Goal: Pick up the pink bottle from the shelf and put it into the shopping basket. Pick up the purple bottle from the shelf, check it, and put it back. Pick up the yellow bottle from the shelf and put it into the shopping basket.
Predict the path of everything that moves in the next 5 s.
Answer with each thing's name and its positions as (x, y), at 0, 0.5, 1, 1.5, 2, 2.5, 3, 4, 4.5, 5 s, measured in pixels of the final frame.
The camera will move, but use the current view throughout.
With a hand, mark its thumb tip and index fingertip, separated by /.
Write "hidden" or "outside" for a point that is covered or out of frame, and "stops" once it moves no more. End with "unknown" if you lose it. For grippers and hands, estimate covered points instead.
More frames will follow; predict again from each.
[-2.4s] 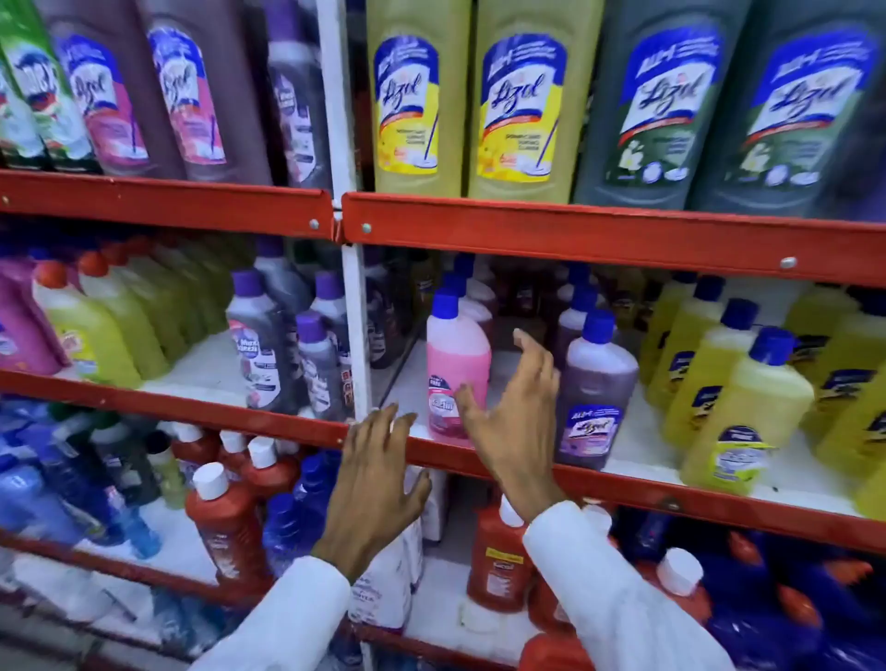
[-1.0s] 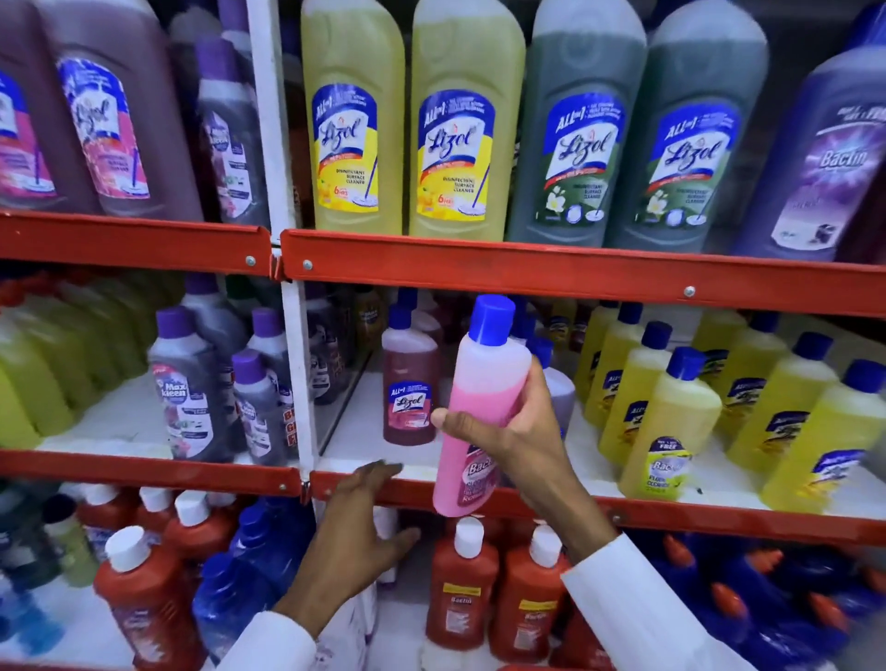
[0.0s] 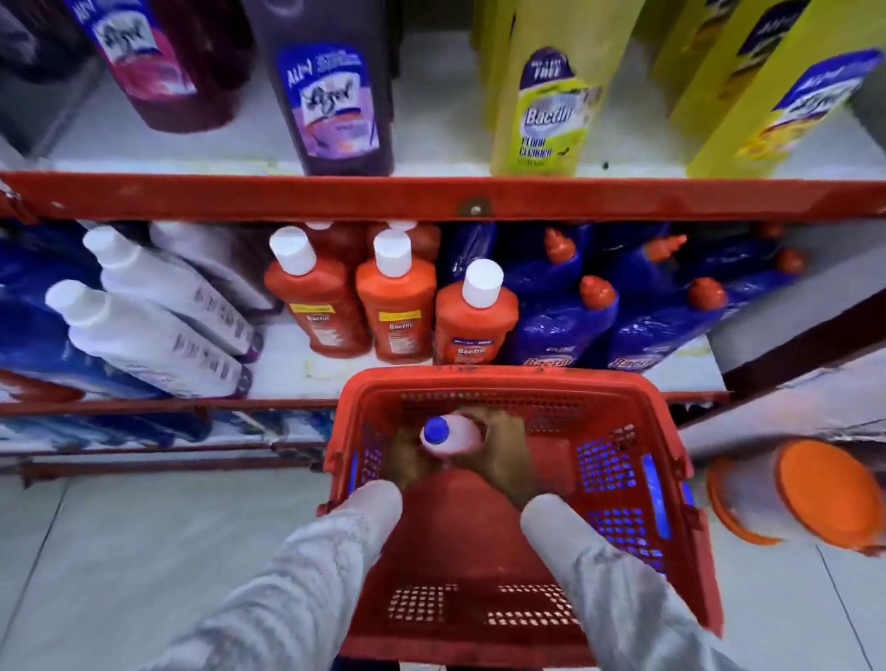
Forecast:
purple Lizol bottle: (330, 80) (330, 80) (330, 80) (320, 24) outside outside outside (321, 25) (314, 47) (314, 47)
yellow Bactin bottle: (556, 86) (556, 86) (556, 86) (556, 86) (556, 86) (556, 86) (556, 86) (556, 86) (572, 29) outside
left hand: (442, 462)/(432, 437) (439, 473)/(429, 446) (326, 271)/(300, 203) (275, 224)/(262, 169) (262, 221)/(269, 171) (264, 222)/(271, 176) (269, 223)/(272, 172) (274, 227)/(269, 170) (440, 204)/(446, 152) (452, 215)/(463, 172)
right hand: (440, 462)/(448, 427) (469, 455)/(458, 418) (400, 202)/(392, 156) (214, 26)/outside outside outside outside (214, 19)/outside (498, 36)/outside outside

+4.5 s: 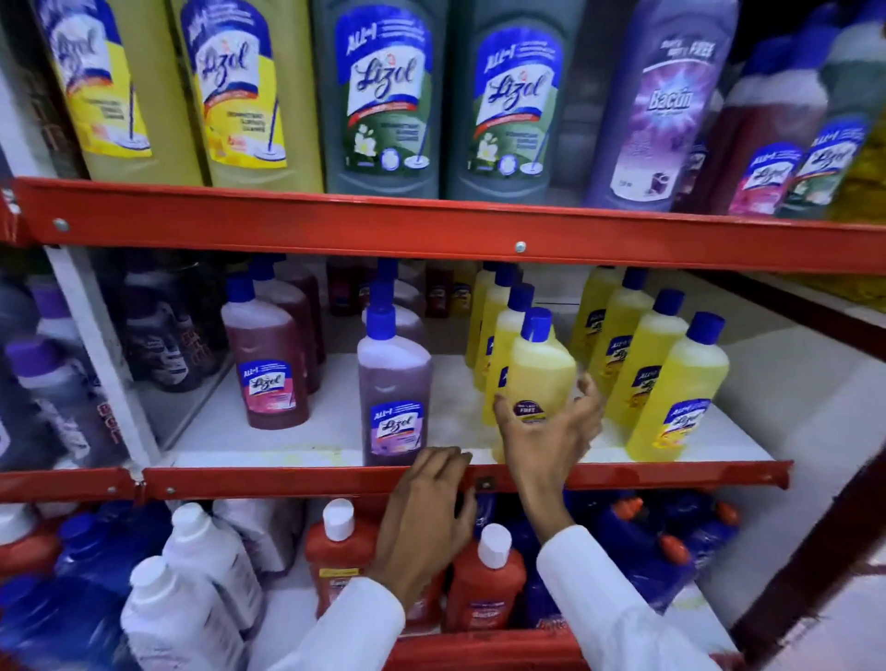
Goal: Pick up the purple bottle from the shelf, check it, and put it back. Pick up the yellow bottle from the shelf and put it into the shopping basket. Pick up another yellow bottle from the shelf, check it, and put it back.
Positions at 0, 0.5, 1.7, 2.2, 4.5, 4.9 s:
yellow Bactin bottle: (536, 385) (593, 379) (580, 636) outside hidden hidden
yellow Lizol bottle: (678, 392) (678, 392) (678, 392) (678, 392) outside (778, 388)
left hand: (469, 491)/(470, 455) (474, 494)/(479, 463) outside/(579, 648) outside (613, 504)/(615, 456) (616, 503)/(618, 458)
right hand: (498, 395)/(577, 378) (573, 389)/(574, 359) outside/(579, 595) outside outside/(814, 359) (739, 403)/(838, 357)

